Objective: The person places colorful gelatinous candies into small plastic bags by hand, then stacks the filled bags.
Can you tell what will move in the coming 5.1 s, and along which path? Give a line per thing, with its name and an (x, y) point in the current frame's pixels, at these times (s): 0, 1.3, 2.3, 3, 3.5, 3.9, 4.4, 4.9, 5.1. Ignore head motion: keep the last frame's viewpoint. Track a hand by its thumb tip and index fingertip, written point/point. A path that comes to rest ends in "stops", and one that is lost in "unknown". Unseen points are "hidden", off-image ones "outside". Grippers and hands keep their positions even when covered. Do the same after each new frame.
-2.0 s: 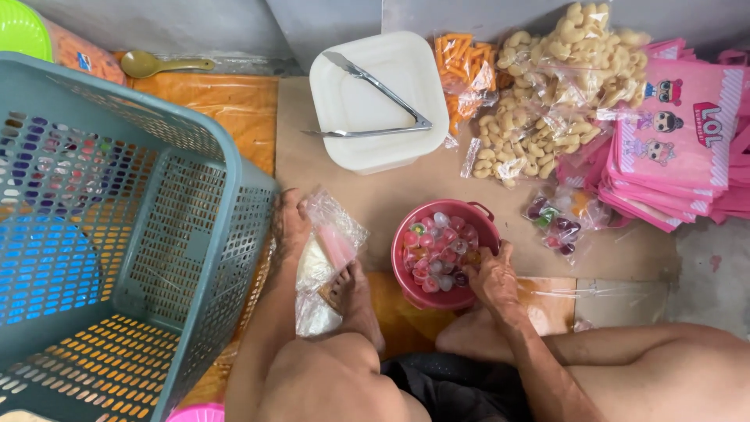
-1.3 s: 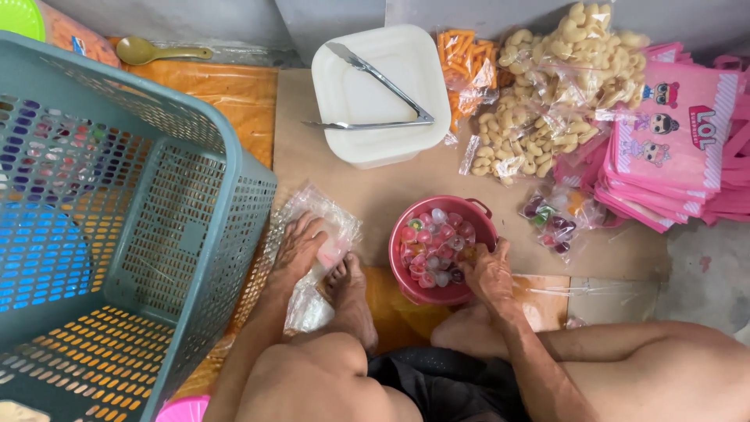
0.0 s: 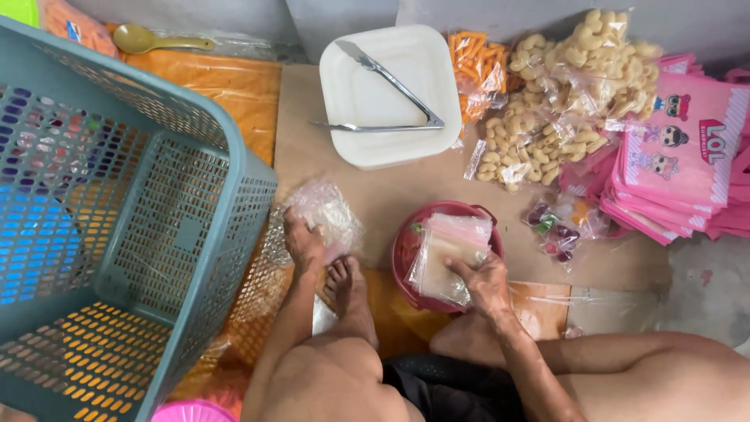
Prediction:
stack of clear zip bags with pink strips: (449, 258) (413, 272) (411, 261) (427, 257) (406, 275) (415, 266) (413, 263) (299, 221) (299, 221)
left hand: (320, 227)/(293, 209) (326, 257)/(298, 235) (294, 242)/(295, 237) (291, 256)/(289, 254) (358, 255)/(330, 231) (319, 236)/(334, 246) (335, 226)/(308, 220) (302, 285)/(286, 286) (310, 283)/(294, 280)
right hand: (438, 259)/(447, 251) (403, 278)/(407, 269) (391, 263)/(414, 232) (417, 262)/(424, 253) (399, 279)/(395, 269) (417, 273)/(419, 266) (404, 270)/(405, 252) (325, 253)/(365, 193) (355, 280)/(376, 232)

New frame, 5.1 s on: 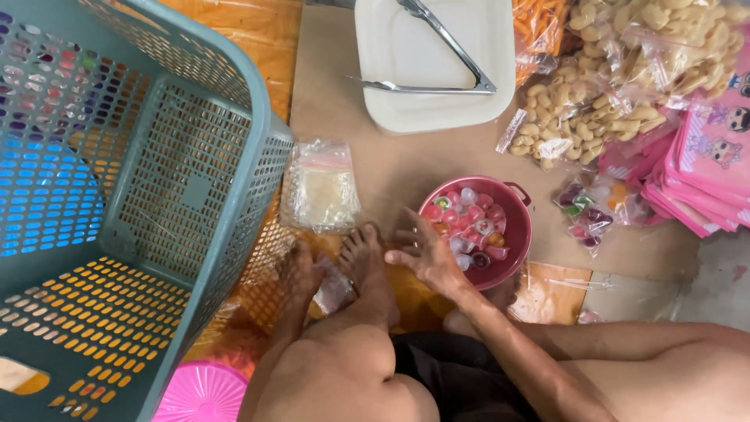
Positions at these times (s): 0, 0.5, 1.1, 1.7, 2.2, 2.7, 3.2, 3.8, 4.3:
stack of small whitish zip bags: (333, 287) (339, 219) (382, 210) (390, 183) (392, 200) stops
small clear zip bag: hidden hidden hidden hidden hidden (486, 258) (539, 285) (435, 304) (410, 261)
left hand: (327, 253)/(310, 248) (327, 205)/(311, 191) (381, 207)/(390, 182) (381, 182)/(375, 144) (365, 176)/(373, 170) (462, 255)/(487, 217) (517, 294)/(487, 276) (466, 287)/(434, 291) (417, 261)/(371, 239)
right hand: (385, 261)/(407, 209) (437, 263)/(443, 229) (450, 262)/(458, 233) (504, 239)/(531, 221) (494, 260)/(523, 232) (532, 309)/(543, 287) (556, 302)/(554, 303) (430, 292)/(432, 294) (421, 282)/(418, 285)

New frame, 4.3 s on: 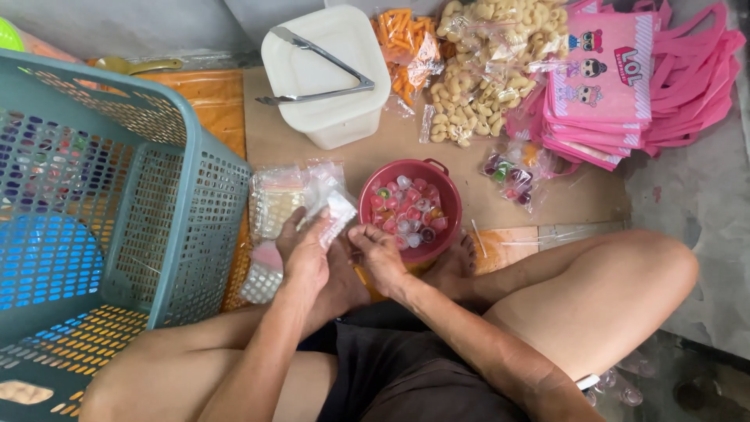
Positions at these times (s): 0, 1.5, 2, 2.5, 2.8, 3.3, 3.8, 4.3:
small clear zip bag: (330, 215) (357, 180) (363, 191) (370, 193) (361, 185) (355, 167) (354, 176) (360, 188)
green jelly candy: (383, 193) hidden hidden hidden hidden hidden hidden (398, 189)
pink jelly candy: hidden hidden (391, 185) (387, 191) (373, 177) (363, 160) (359, 171) (365, 181)
left hand: (329, 207)/(300, 207) (372, 176)/(360, 180) (364, 181)/(359, 190) (381, 184)/(373, 193) (366, 178)/(360, 183) (358, 169)/(351, 165) (357, 175)/(352, 173) (367, 183)/(363, 182)
right hand: (348, 233)/(346, 237) (390, 212)/(388, 199) (392, 191)/(397, 181) (386, 204)/(395, 196) (382, 186)/(375, 179) (383, 202)/(377, 196) (394, 211)/(383, 205) (400, 187)/(407, 186)

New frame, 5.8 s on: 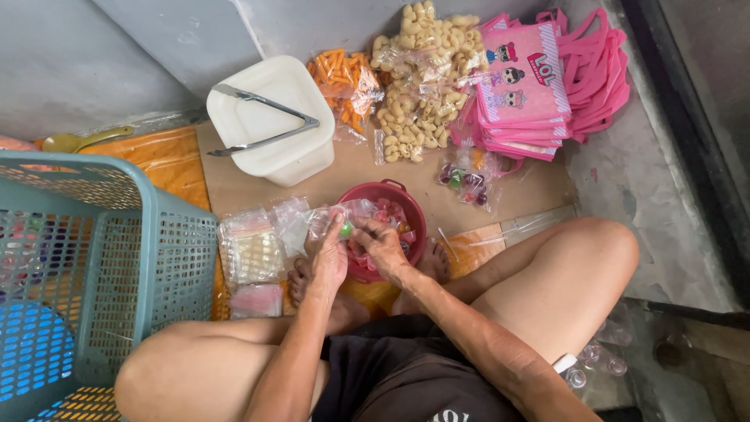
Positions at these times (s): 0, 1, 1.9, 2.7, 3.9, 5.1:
small clear zip bag: (342, 220) (331, 224) (332, 226) (334, 224) (328, 224) (348, 219)
green jelly candy: (345, 231) (319, 231) (322, 231) (331, 229) (328, 232) (335, 232)
purple jelly candy: hidden hidden (355, 224) hidden (335, 217) (344, 213)
left hand: (342, 216)/(325, 208) (343, 218)/(328, 213) (347, 222)/(330, 224) (357, 218)/(344, 217) (328, 210)/(324, 212) (325, 210)/(324, 214)
right hand: (352, 232)/(347, 224) (397, 243)/(400, 234) (356, 233)/(353, 214) (357, 225)/(356, 213) (382, 197)/(377, 196) (361, 223)/(359, 222)

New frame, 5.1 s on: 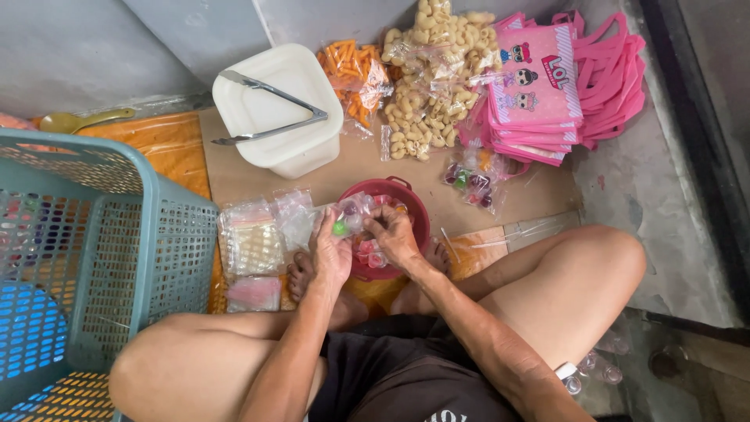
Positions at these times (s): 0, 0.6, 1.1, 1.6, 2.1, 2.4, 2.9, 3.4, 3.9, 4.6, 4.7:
small clear zip bag: (353, 216) (356, 216) (360, 218) (365, 225) (366, 226) stops
green jelly candy: (340, 229) (344, 230) (357, 234) (371, 237) (374, 238) (376, 240) (377, 243) (378, 246) (378, 239) (378, 231) (378, 228)
purple jelly candy: (349, 210) (351, 211) (357, 217) (358, 229) (361, 230) (363, 233) stops
left hand: (330, 206)/(329, 210) (346, 211)/(339, 210) (349, 215)/(346, 216) (356, 208)/(357, 213) (355, 209)/(358, 212) (360, 210)/(364, 212) (364, 212)/(367, 215) (369, 219)/(371, 221) (373, 219)/(369, 215) (354, 218)/(354, 214) (355, 217)/(356, 214)
right hand: (366, 221)/(364, 220) (378, 223)/(368, 221) (374, 212)/(371, 206) (385, 205)/(392, 192) (386, 205)/(394, 195) (383, 207)/(392, 197) (375, 211)/(387, 197) (373, 214)/(385, 200) (374, 220)/(384, 204) (384, 210)/(396, 200) (387, 209)/(396, 199)

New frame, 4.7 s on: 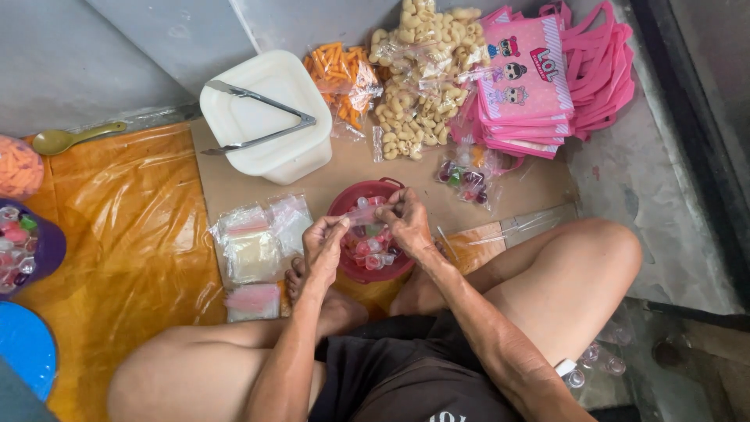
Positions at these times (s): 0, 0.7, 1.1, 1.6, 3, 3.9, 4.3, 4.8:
small clear zip bag: (366, 230) (367, 233) (371, 235) (360, 228) (467, 154) stops
green jelly candy: (373, 230) (369, 237) (378, 247) (372, 238) (458, 142) stops
left hand: (346, 220)/(347, 217) (349, 217)/(353, 220) (350, 213)/(354, 218) (334, 212)/(337, 216) (295, 233)/(289, 234) (272, 229)/(274, 226) (351, 227)/(351, 232) (359, 236)/(356, 233)
right hand: (378, 211)/(387, 200) (376, 218)/(384, 204) (385, 201)/(385, 197) (391, 216)/(388, 211) (383, 227)/(382, 220) (372, 219)/(373, 212) (358, 224)/(359, 208) (355, 248)/(354, 232)

